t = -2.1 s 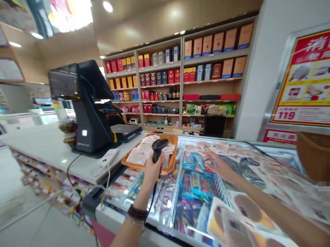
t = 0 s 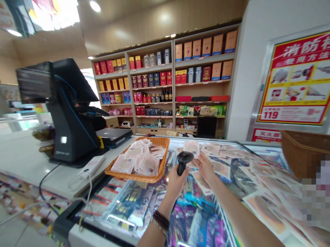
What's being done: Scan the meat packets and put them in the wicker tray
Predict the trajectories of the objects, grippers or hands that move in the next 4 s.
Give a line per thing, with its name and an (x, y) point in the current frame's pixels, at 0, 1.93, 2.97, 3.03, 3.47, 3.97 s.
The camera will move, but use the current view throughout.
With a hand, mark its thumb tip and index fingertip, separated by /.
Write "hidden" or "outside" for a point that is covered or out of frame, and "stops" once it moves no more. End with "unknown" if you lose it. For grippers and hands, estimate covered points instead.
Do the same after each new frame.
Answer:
black handheld barcode scanner: (184, 161) (148, 156) (190, 163) (191, 164) (193, 164) hidden
white meat packet: hidden hidden (205, 159) (210, 153) stops
left hand: (190, 165)/(184, 172) (155, 160)/(150, 168) (198, 168)/(190, 175) (199, 168)/(192, 175) (201, 170)/(194, 175) unknown
right hand: (195, 154)/(198, 154) (185, 155)/(183, 155) (207, 161)/(212, 163) (209, 159)/(214, 160) (211, 159)/(212, 157) (212, 159)/(213, 156)

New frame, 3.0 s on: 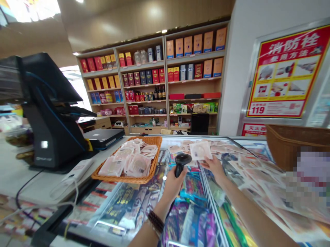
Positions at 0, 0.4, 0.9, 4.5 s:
black handheld barcode scanner: (181, 162) (183, 162) hidden (188, 168)
white meat packet: (201, 150) (200, 151) (201, 151) (207, 156)
right hand: (200, 156)/(205, 157) (201, 155)/(203, 153) (202, 155)/(204, 152) (213, 159)/(216, 161)

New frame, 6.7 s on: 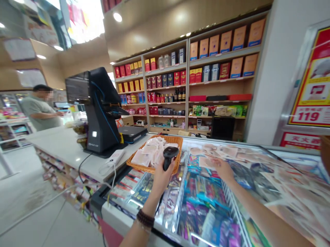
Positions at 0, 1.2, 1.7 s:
black handheld barcode scanner: (169, 155) (202, 162) (202, 162)
left hand: (176, 161)/(172, 166) (208, 168)/(202, 173) (210, 169)/(202, 173)
right hand: (213, 160)/(210, 161) (213, 161)/(218, 162) (213, 161)/(218, 162)

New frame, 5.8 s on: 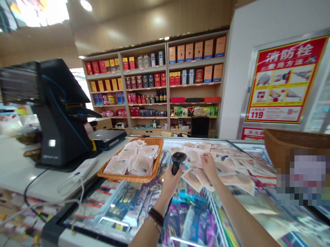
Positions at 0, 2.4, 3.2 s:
black handheld barcode scanner: (177, 161) (156, 155) (182, 162)
left hand: (185, 166)/(179, 172) (161, 159)/(157, 165) (188, 166)/(183, 172)
right hand: (201, 156)/(202, 157) (191, 152)/(190, 153) (197, 162)/(195, 162)

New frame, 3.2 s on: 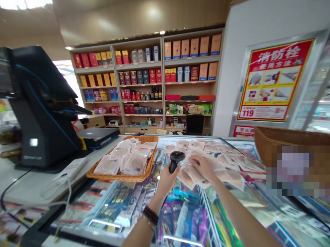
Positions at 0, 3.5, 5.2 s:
black handheld barcode scanner: (176, 159) hidden (185, 161)
right hand: (191, 158)/(189, 159) (212, 160)/(215, 160) (202, 152)/(204, 151)

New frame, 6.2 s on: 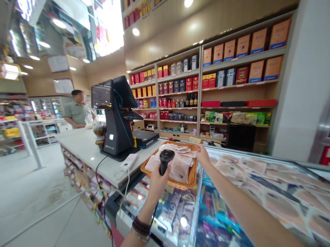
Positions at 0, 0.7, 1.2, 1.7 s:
black handheld barcode scanner: (166, 159) (217, 163) (231, 179) (227, 175)
white meat packet: hidden (277, 204) (269, 198) (239, 167)
left hand: (171, 165)/(168, 170) (226, 173)/(218, 177) (243, 189)/(233, 192) (238, 184)/(228, 188)
right hand: (195, 151)/(193, 146) (281, 183)/(280, 179) (271, 186)/(278, 190) (246, 173)/(250, 176)

